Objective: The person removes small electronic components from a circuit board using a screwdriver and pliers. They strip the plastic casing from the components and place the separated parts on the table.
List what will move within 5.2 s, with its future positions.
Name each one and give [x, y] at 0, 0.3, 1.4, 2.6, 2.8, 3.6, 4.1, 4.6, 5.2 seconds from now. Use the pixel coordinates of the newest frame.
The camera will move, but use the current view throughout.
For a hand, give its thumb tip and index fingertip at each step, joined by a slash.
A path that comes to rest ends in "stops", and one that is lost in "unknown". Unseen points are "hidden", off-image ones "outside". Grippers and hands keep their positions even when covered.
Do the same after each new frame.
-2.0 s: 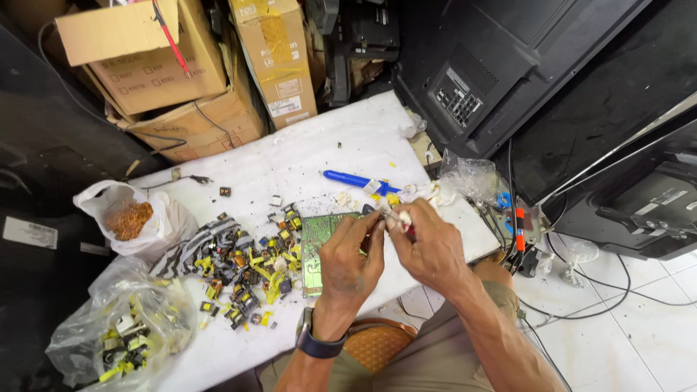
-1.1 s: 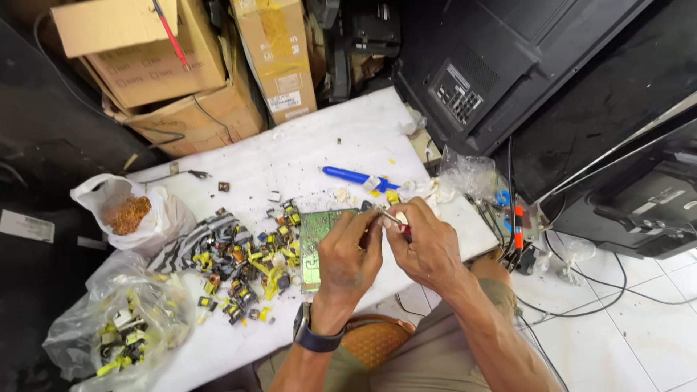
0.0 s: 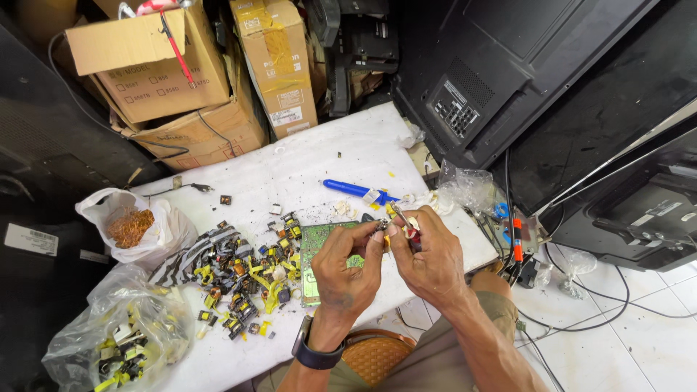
red-handled screwdriver: [412, 232] [414, 232] [413, 230] [418, 246] [422, 245] [408, 252] stops
small transformer bobbin: [383, 226] [387, 222] [385, 225] [384, 225] [380, 228] [374, 234] [370, 236] [377, 231] [376, 233]
left hand: [379, 230]/[376, 221] [382, 228]/[384, 219] [380, 231]/[379, 219] [376, 227]/[378, 218] [384, 242]/[373, 215] [366, 243]/[367, 235] [364, 245]/[361, 240] [371, 239]/[370, 234] [369, 240]/[369, 235]
right hand: [392, 222]/[396, 220] [396, 224]/[397, 224] [395, 218]/[398, 217] [392, 236]/[390, 227] [392, 233]/[396, 227] [389, 241]/[392, 238] [381, 237]/[383, 234] [390, 240]/[392, 235] [388, 235]/[393, 231]

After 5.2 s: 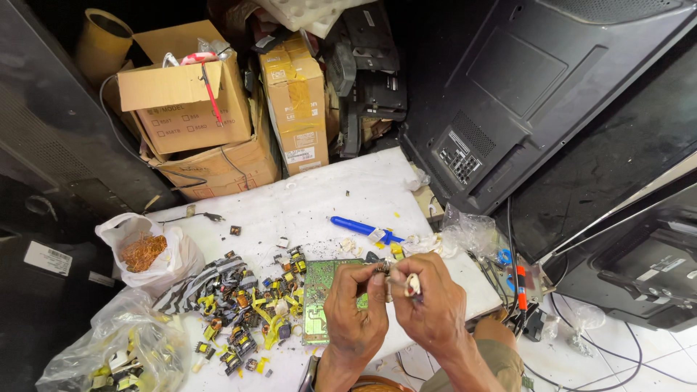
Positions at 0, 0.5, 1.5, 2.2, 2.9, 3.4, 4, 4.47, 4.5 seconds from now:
red-handled screwdriver: [414, 291] [414, 272] [394, 286] [390, 292] [400, 289] [399, 291] [403, 286] [407, 284] [401, 291]
small transformer bobbin: [384, 271] [376, 278] [362, 275] [364, 272] [371, 274] [373, 271] stops
left hand: [378, 278]/[377, 273] [367, 265]/[368, 267] [352, 274]/[359, 265] [359, 279]/[360, 275] [364, 281]/[366, 270] [366, 277]/[367, 264] stops
right hand: [396, 274]/[401, 270] [388, 265]/[388, 268] [376, 274]/[377, 279] [375, 282]/[376, 275] [384, 276]/[387, 272] [380, 277]/[385, 275] [387, 275]/[388, 272] [385, 276]/[390, 270] [382, 281]/[387, 275]

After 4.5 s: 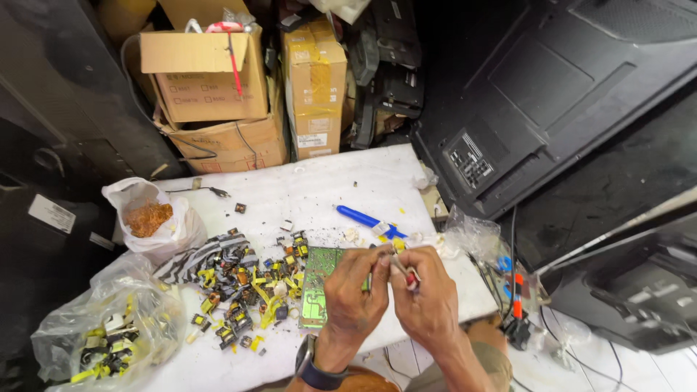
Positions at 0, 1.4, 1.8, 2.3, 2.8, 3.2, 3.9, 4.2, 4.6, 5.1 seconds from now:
red-handled screwdriver: [412, 280] [427, 262] [419, 269] [415, 270] [410, 280] [405, 286] [397, 286] [411, 289] [403, 289] [408, 261]
small transformer bobbin: [389, 253] [388, 268] [377, 265] [366, 263] [369, 266] [372, 266] [365, 262] [373, 266] [373, 261] [381, 257]
left hand: [383, 259]/[387, 247] [375, 262]/[377, 252] [361, 259]/[365, 250] [348, 260]/[350, 250] [365, 263]/[367, 254] [365, 263]/[364, 254] [355, 261]/[352, 253] [364, 269]/[359, 255] [370, 271]/[364, 253] [377, 266]/[373, 255]
right hand: [394, 268]/[399, 263] [408, 252]/[402, 260] [400, 257]/[399, 248] [390, 261]/[390, 262] [381, 272]/[386, 278] [381, 273]/[380, 266] [393, 293]/[384, 263] [384, 277]/[384, 260] [380, 274]/[383, 260] [390, 253]/[394, 247]

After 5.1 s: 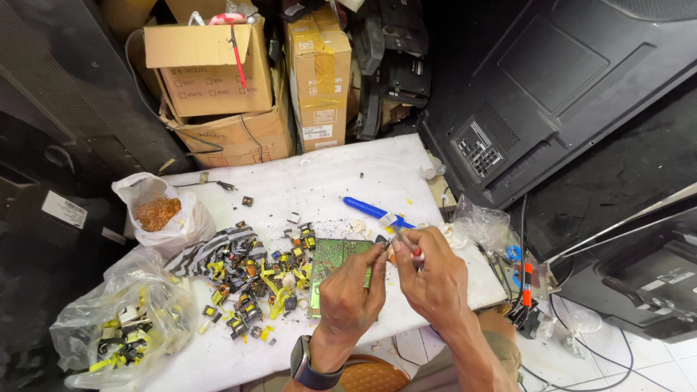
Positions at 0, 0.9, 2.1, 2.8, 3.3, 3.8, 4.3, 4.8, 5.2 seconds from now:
red-handled screwdriver: [416, 254] [419, 253] [433, 275] [441, 285] [446, 240] [424, 251] [415, 247] stops
small transformer bobbin: [389, 250] [387, 250] [375, 278] [365, 259] [375, 285] [309, 247] [348, 246] [355, 239] [359, 252]
left hand: [384, 259]/[380, 248] [380, 257]/[377, 249] [373, 275]/[374, 260] [369, 263]/[367, 250] [377, 295]/[379, 286] [310, 246]/[316, 244] [335, 251]/[353, 245] [341, 251]/[352, 250] [357, 270]/[354, 276]
right hand: [398, 246]/[402, 240] [399, 243]/[399, 242] [389, 276]/[384, 272] [406, 281]/[403, 293] [419, 234]/[419, 246] [404, 245]/[421, 244] [382, 252]/[383, 226] [364, 247]/[367, 239] [368, 260]/[363, 246]

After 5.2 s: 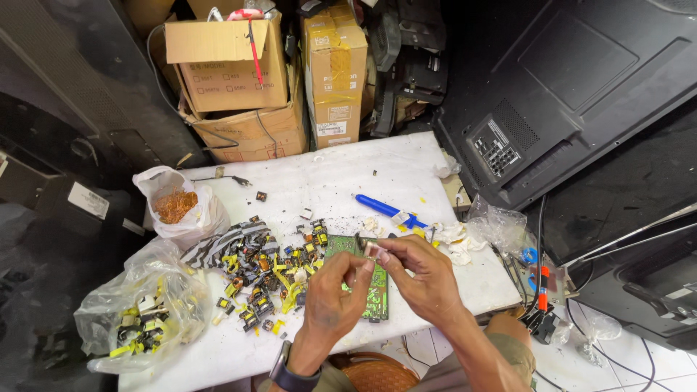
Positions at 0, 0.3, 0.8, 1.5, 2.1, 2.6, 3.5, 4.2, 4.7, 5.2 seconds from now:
small transformer bobbin: [371, 249] [374, 253] [399, 238] [374, 287] [375, 298] [373, 307] [403, 261] [404, 273] [356, 253] [354, 260]
strand of copper wire: hidden hidden [375, 258] [358, 251] [353, 265] [359, 257] [382, 290] [290, 254] [316, 249] [316, 257]
left hand: [370, 267]/[366, 274] [369, 262]/[369, 262] [369, 273]/[369, 284] [357, 248]/[358, 224] [346, 240]/[320, 264] [339, 231]/[355, 240] [381, 301]/[361, 320] [278, 238]/[272, 260] [316, 249]/[308, 268] [321, 242]/[304, 244]
right hand: [380, 258]/[376, 243] [384, 266]/[382, 250] [413, 249]/[421, 244] [389, 293]/[389, 296] [392, 312]/[386, 308] [387, 320]/[392, 322] [407, 268]/[415, 258] [413, 268]/[405, 263] [355, 258]/[347, 251] [357, 264]/[346, 257]

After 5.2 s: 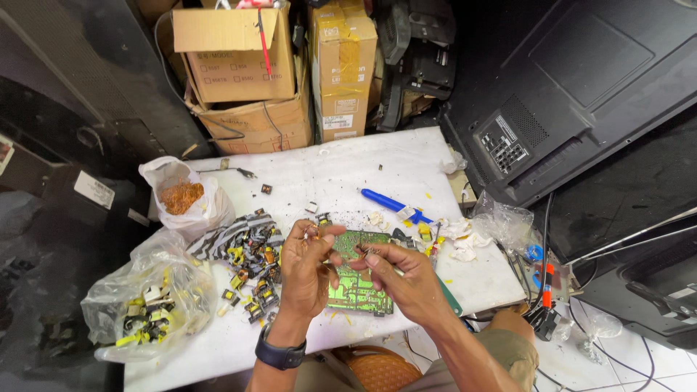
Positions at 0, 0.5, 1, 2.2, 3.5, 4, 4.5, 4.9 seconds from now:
small transformer bobbin: [365, 254] [365, 255] [369, 259] [379, 264] [378, 249] [377, 245] [386, 241] [381, 239]
strand of copper wire: [327, 250] [340, 260] [339, 256] [353, 270] [352, 265] [354, 263] [371, 261] [366, 250]
left hand: [331, 235]/[314, 237] [374, 261]/[365, 249] [357, 255]/[358, 240] [373, 270]/[370, 273] [372, 263]/[366, 263] [371, 255]/[367, 255] [376, 255]/[374, 250] [373, 246]/[371, 247]
right hand: [368, 258]/[356, 251] [376, 261]/[368, 256] [373, 268]/[369, 254] [385, 265]/[374, 253] [387, 257]/[380, 244] [386, 252]/[385, 239] [391, 250]/[393, 240] [389, 246]/[391, 244]

